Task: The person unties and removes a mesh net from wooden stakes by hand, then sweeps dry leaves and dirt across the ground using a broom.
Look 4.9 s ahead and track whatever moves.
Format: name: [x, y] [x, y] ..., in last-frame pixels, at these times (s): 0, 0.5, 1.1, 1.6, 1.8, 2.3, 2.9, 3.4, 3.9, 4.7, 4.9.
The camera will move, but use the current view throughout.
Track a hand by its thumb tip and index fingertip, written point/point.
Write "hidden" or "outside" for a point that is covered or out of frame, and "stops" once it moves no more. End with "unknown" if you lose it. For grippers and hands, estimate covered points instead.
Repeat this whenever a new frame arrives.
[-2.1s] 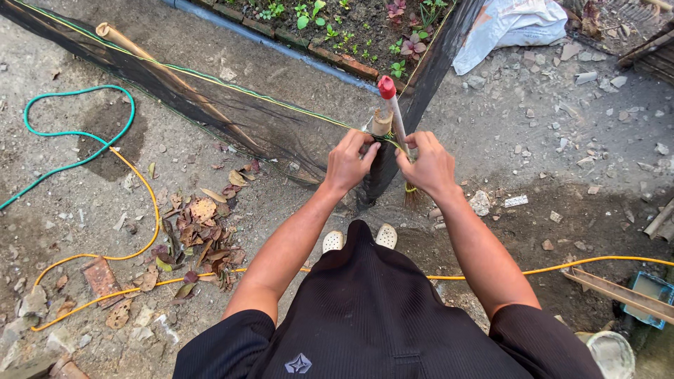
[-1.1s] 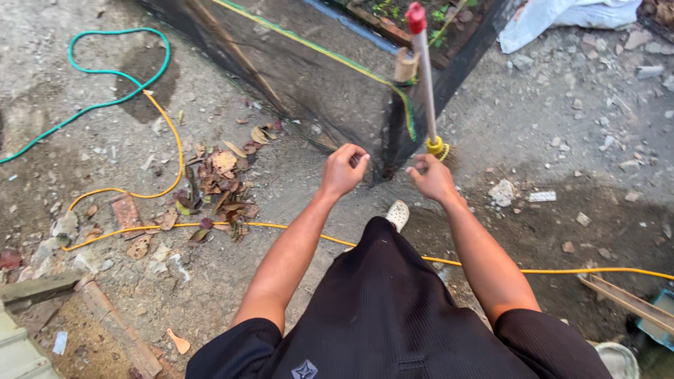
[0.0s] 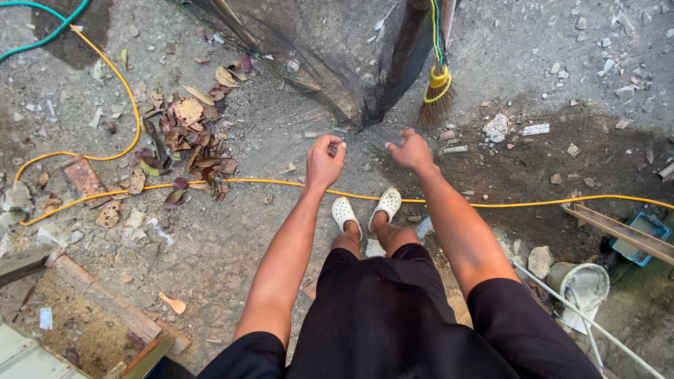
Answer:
left hand: [343, 146]/[339, 144] [350, 127]/[348, 127] [375, 102]/[375, 99] [382, 94]/[381, 91] [382, 94]/[382, 91] [372, 103]/[369, 99] [369, 128]/[371, 122] [366, 131]/[366, 122] [368, 130]/[371, 117] [376, 130]/[370, 115] [378, 132]/[371, 115]
right hand: [388, 149]/[403, 136] [368, 122]/[393, 108] [389, 109]/[390, 107] [393, 106]/[395, 106] [392, 108]/[395, 108] [376, 127]/[390, 117] [363, 127]/[372, 122] [376, 125]/[378, 124] [380, 123]/[384, 120] [377, 130]/[386, 123] [378, 131]/[387, 124]

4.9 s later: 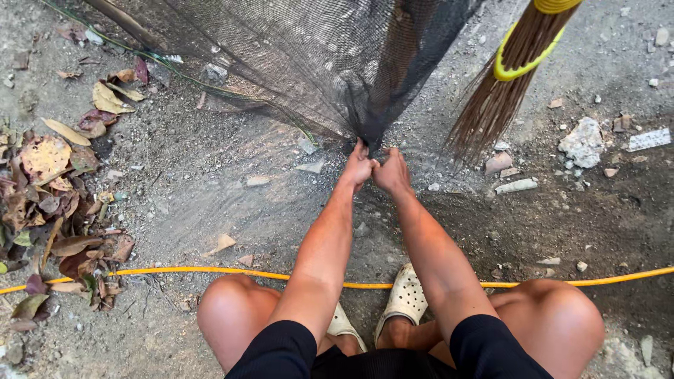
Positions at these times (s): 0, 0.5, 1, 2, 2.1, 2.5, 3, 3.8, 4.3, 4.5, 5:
stick broom with yellow collar and red-tipped white handle: [537, 29] [537, 29] [537, 29] [615, 94] [582, 119] [546, 199] outside outside outside outside outside
left hand: [375, 165]/[360, 138] [333, 138]/[336, 125] [285, 131]/[291, 113] unknown
right hand: [375, 163]/[390, 151] [387, 147]/[391, 141] outside unknown

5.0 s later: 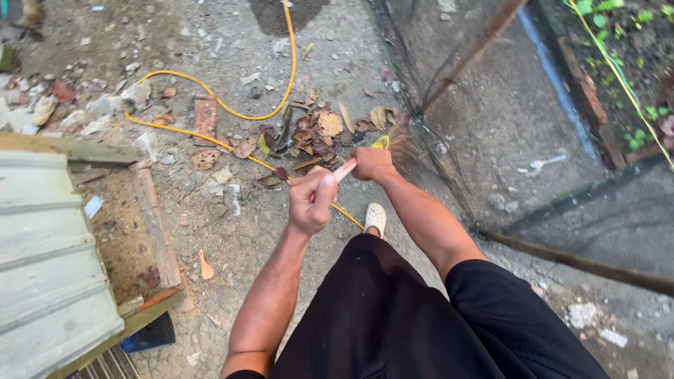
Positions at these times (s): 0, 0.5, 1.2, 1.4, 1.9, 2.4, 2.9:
stick broom with yellow collar and red-tipped white handle: [350, 166] [322, 193] [350, 269] [376, 267] [392, 273] [346, 235] [310, 249]
left hand: [326, 178]/[328, 200] [284, 280]/[290, 293] outside outside outside/[283, 370] [287, 364]/[295, 333] [333, 236]/[306, 239]
right hand: [349, 172]/[354, 167] [327, 186]/[329, 160] [332, 284]/[327, 288] [358, 286]/[352, 285] [368, 302]/[366, 297] [338, 259]/[322, 257] [288, 254]/[297, 263]

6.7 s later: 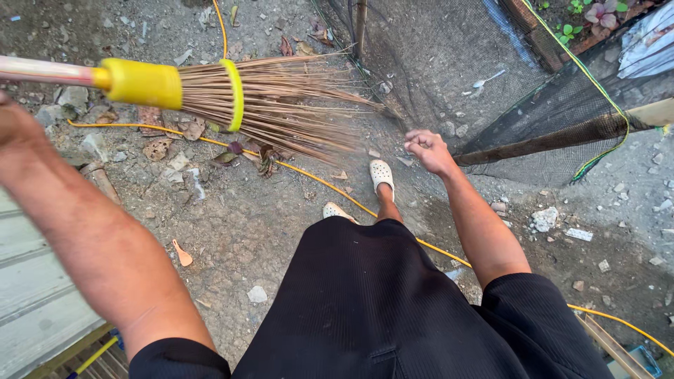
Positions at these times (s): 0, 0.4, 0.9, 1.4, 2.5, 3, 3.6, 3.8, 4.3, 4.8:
stick broom with yellow collar and red-tipped white handle: [74, 76] [84, 104] [14, 126] [96, 120] [289, 105] [309, 143] [296, 155] [285, 147] [215, 77] [252, 80]
pile of dry leaves: [258, 132] [258, 132] [258, 132] [258, 132] [258, 132] [258, 132] [258, 132] [258, 132] [223, 93] [221, 80]
left hand: outside/[13, 80] outside outside [11, 92]/[44, 106] [287, 134]/[283, 123] [290, 148]/[281, 123] [217, 217]/[204, 217] [204, 219]/[194, 219] [192, 245]/[185, 246] [182, 216]/[179, 216]
right hand: [409, 145]/[413, 151] [414, 135]/[423, 150] [512, 144]/[505, 152] [546, 194]/[601, 183] [333, 111]/[330, 128] [322, 152]/[310, 152] [300, 162]/[295, 164] [288, 152]/[293, 154] [224, 81]/[220, 76] [254, 84]/[256, 84]

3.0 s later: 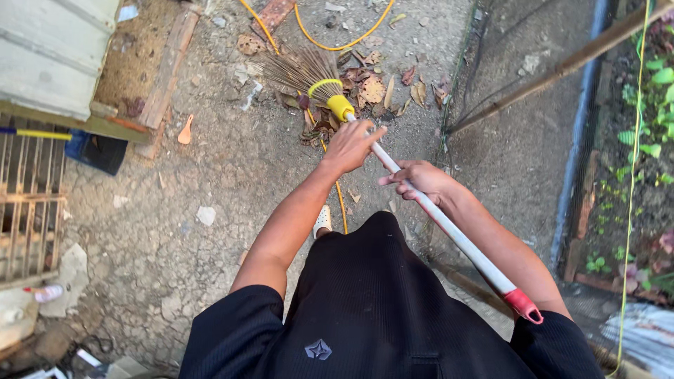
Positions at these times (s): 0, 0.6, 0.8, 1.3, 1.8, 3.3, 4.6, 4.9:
stick broom with yellow collar and red-tipped white handle: [388, 161] [367, 159] [361, 144] [367, 52] [387, 80] [469, 4] [428, 66] [408, 115]
pile of dry leaves: [353, 93] [353, 93] [353, 93] [349, 66] [354, 57] [366, 11] [379, 21] [375, 18]
left hand: [369, 150]/[384, 129] [269, 141]/[260, 131] [257, 132]/[250, 124] [227, 139]/[221, 135] [246, 114]/[243, 112] [295, 136]/[293, 134] [305, 231]/[301, 228] [296, 231]/[291, 228]
right hand: [393, 177]/[382, 168] [366, 166]/[358, 162] [360, 150]/[360, 154] [371, 61]/[370, 55] [386, 84]/[385, 85] [470, 10]/[468, 9] [432, 72]/[427, 67] [417, 123]/[401, 115]

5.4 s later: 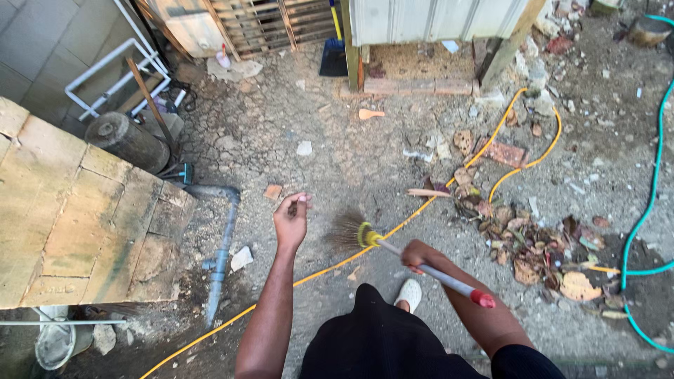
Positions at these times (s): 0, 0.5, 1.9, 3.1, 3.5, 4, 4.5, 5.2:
stick broom with yellow collar and red-tipped white handle: [413, 261] [504, 219] [535, 132] [558, 200] [477, 210] [524, 203] [530, 224] [659, 191]
pile of dry leaves: [532, 240] [561, 231] [579, 155] [590, 165] [531, 259] stops
left hand: [303, 199]/[305, 196] [353, 164]/[353, 164] [493, 20]/[490, 28] outside [663, 53]/[639, 62] [642, 83]/[620, 89] [665, 113]/[670, 129] outside
right hand: [404, 263]/[407, 267] [496, 222]/[500, 221] [529, 129]/[531, 129] [552, 192]/[556, 206] [473, 202]/[463, 204] [529, 197]/[525, 209] [536, 222]/[528, 220] [603, 209]/[593, 222]

